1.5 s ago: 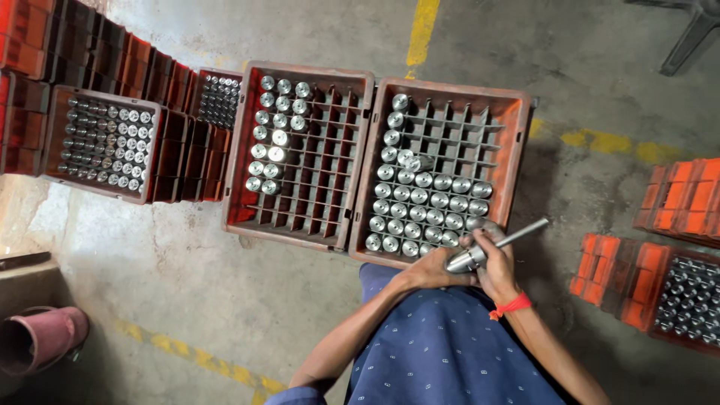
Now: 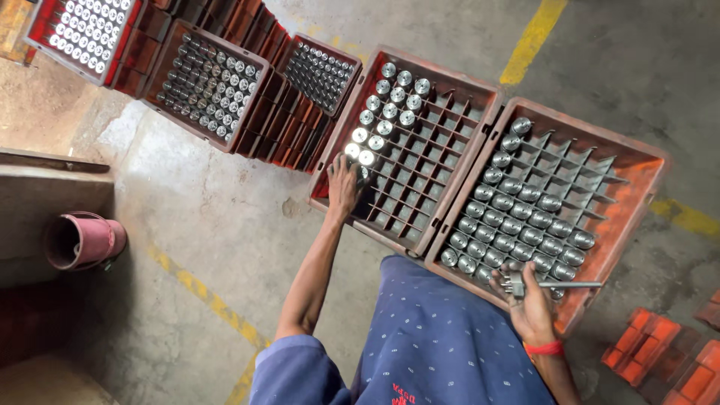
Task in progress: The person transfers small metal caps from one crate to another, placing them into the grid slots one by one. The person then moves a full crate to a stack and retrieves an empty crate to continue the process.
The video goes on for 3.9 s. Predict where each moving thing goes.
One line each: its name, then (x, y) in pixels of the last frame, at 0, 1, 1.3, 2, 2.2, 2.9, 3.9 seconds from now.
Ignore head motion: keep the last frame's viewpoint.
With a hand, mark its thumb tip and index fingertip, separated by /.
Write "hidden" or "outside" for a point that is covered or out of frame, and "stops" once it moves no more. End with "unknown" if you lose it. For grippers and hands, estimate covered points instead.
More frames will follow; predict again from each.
metal gauge tool with rod handle: (522, 285) (533, 287) (613, 308) (571, 308) (537, 290) (542, 281) (589, 317)
small metal cap: (359, 174) (518, 295) (558, 215) (571, 211) stops
small metal cap: (344, 166) (344, 166) (344, 166) (344, 166) (343, 164) (507, 286) (594, 220)
left hand: (363, 178)/(357, 159) (519, 317)/(518, 295) (539, 228)/(544, 199) (344, 174)/(335, 150) (347, 170)/(336, 156) (505, 297)/(508, 275) (529, 219)/(537, 207)
right hand: (531, 268)/(513, 272) (534, 267)/(534, 260) (622, 288)/(622, 283) (593, 290)/(575, 292) (550, 276)/(532, 277) (559, 261)/(545, 255) (613, 304)/(601, 293)

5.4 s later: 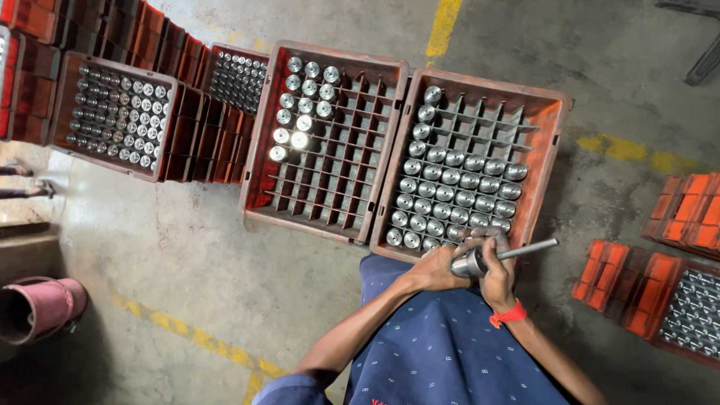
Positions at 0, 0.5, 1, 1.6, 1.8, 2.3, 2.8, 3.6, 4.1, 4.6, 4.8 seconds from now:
metal gauge tool with rod handle: (485, 261) (542, 261) (525, 265) (486, 256) (465, 240) (474, 251) (550, 247) (501, 246) (474, 241) (471, 245) (495, 236)
small metal cap: (462, 266) (437, 146) (440, 133) stops
small metal cap: (278, 153) (278, 153) (278, 153) (280, 169) (375, 203) (451, 259) (454, 151) (461, 137) stops
small metal cap: (299, 139) (299, 139) (299, 139) (299, 139) (299, 139) (299, 139) (299, 139) (303, 136) (344, 176) (451, 252) (461, 244)
left hand: (466, 283)/(459, 269) (416, 156)/(437, 123) (335, 170)/(327, 146) (303, 175)/(283, 164) (394, 208)/(389, 201) (460, 274)/(456, 251) (457, 166)/(451, 136) (316, 133)/(299, 117) (370, 172)/(365, 174) (461, 270)/(455, 252) (472, 264)/(468, 238)
right hand: (493, 239)/(477, 233) (562, 243)/(548, 235) (543, 247)/(530, 239) (498, 235)/(488, 234) (474, 215)/(468, 223) (479, 229)/(465, 226) (576, 229)/(559, 222) (518, 225)/(506, 222) (482, 221)/(473, 221) (476, 221)/(463, 221) (511, 215)/(501, 212)

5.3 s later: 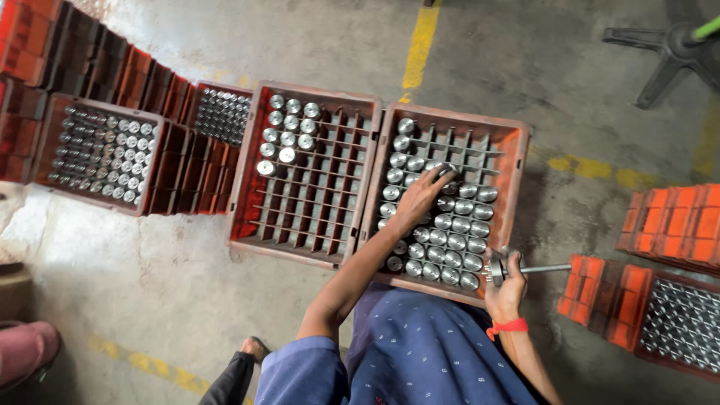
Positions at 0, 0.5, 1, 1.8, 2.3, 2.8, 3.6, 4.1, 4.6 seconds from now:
metal gauge tool with rod handle: (503, 270) (484, 272) (454, 264) (491, 260) (510, 274) (491, 277) (444, 250) (486, 250) (499, 253)
small metal cap: (266, 168) (268, 167) (302, 196) (454, 267) (456, 173) (471, 172) stops
small metal cap: (287, 155) (287, 155) (287, 155) (287, 155) (287, 155) (289, 154) (414, 266) (441, 251) (489, 172)
left hand: (429, 189)/(455, 167) (278, 170)/(258, 154) (330, 199)/(326, 195) (465, 287)/(459, 262) (451, 192)/(468, 168) (302, 156)/(284, 139) (424, 277)/(419, 257) (453, 266)/(446, 238) (476, 182)/(505, 162)
right hand: (520, 250)/(506, 247) (499, 250)/(490, 248) (462, 244)/(455, 245) (509, 243)/(493, 242) (527, 255)/(512, 250) (506, 253)/(493, 250) (451, 232)/(441, 236) (499, 230)/(488, 229) (513, 231)/(498, 230)

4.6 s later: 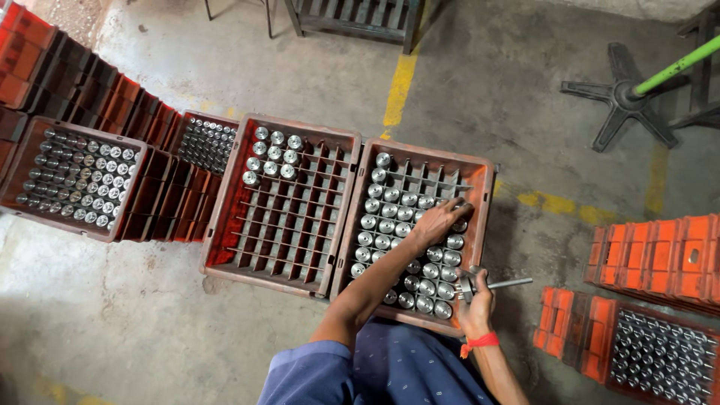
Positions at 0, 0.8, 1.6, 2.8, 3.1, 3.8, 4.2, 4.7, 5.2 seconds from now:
metal gauge tool with rod handle: (474, 287) (427, 275) (415, 269) (466, 295) (439, 297) (414, 276) (416, 288) (463, 288) (464, 302)
small metal cap: (250, 178) (253, 178) (388, 284) (394, 180) stops
small metal cap: (288, 171) (288, 171) (288, 171) (288, 171) (293, 174) (373, 278) (399, 299) (409, 185) (411, 184)
left hand: (450, 217)/(476, 199) (258, 176)/(249, 166) (397, 294)/(392, 273) (331, 188)/(329, 175) (306, 177)/(292, 160) (386, 286)/(382, 275) (410, 318)/(406, 301) (397, 204)/(426, 174) (286, 175)/(272, 158)
right hand: (485, 265)/(471, 264) (425, 256)/(417, 265) (412, 252)/(413, 246) (488, 277)/(471, 280) (445, 276)/(430, 283) (412, 258)/(412, 255) (409, 271)/(410, 265) (466, 267)/(466, 262) (475, 278)/(461, 283)

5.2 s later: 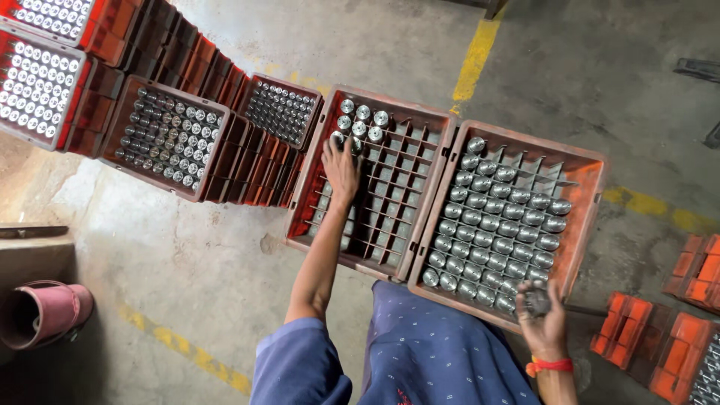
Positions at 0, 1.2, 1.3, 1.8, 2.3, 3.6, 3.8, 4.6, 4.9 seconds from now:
metal gauge tool with rod handle: (539, 303) (493, 289) (500, 286) (554, 300) (550, 314) (502, 292) (562, 283) (552, 324) (531, 323)
small metal cap: (354, 144) (476, 297) (481, 296) (519, 177) (526, 178) stops
small metal cap: (338, 138) (338, 138) (338, 138) (338, 138) (337, 140) (485, 300) (490, 262) (546, 183) (546, 183)
left hand: (362, 151)/(350, 132) (482, 314)/(480, 290) (489, 316)/(485, 289) (495, 185)/(531, 163) (349, 151)/(332, 129) (494, 323)/(488, 305) (506, 274)/(493, 247) (394, 150)/(385, 127) (389, 140)/(376, 122)
right hand: (555, 279)/(538, 283) (486, 268)/(485, 260) (498, 265)/(496, 258) (558, 279)/(557, 274) (571, 292)/(552, 295) (500, 270)/(499, 261) (567, 263)/(566, 258) (557, 300)/(554, 294) (537, 303)/(534, 298)

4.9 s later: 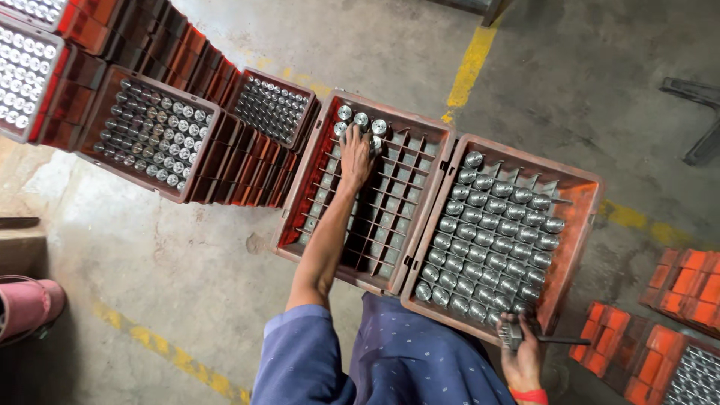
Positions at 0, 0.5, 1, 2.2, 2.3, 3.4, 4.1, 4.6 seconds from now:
metal gauge tool with rod handle: (516, 335) (497, 298) (496, 316) (554, 342) (537, 337) (482, 294) (560, 319) (539, 330)
small metal cap: (375, 143) (428, 241) (478, 322) (559, 206) stops
small metal cap: (379, 127) (379, 127) (379, 127) (379, 127) (379, 127) (459, 302) (477, 182) (487, 162)
left hand: (383, 147)/(371, 128) (446, 249)/(440, 248) (487, 339)/(481, 315) (380, 148)/(361, 118) (385, 138)/(367, 112) (466, 317)/(462, 298) (484, 191)/(473, 168) (409, 148)/(390, 136)
right hand: (523, 315)/(521, 311) (493, 280)/(492, 274) (490, 293)/(491, 284) (571, 322)/(555, 320) (552, 318)/(536, 319) (489, 269)/(478, 265) (586, 308)/(570, 295) (558, 315)/(546, 304)

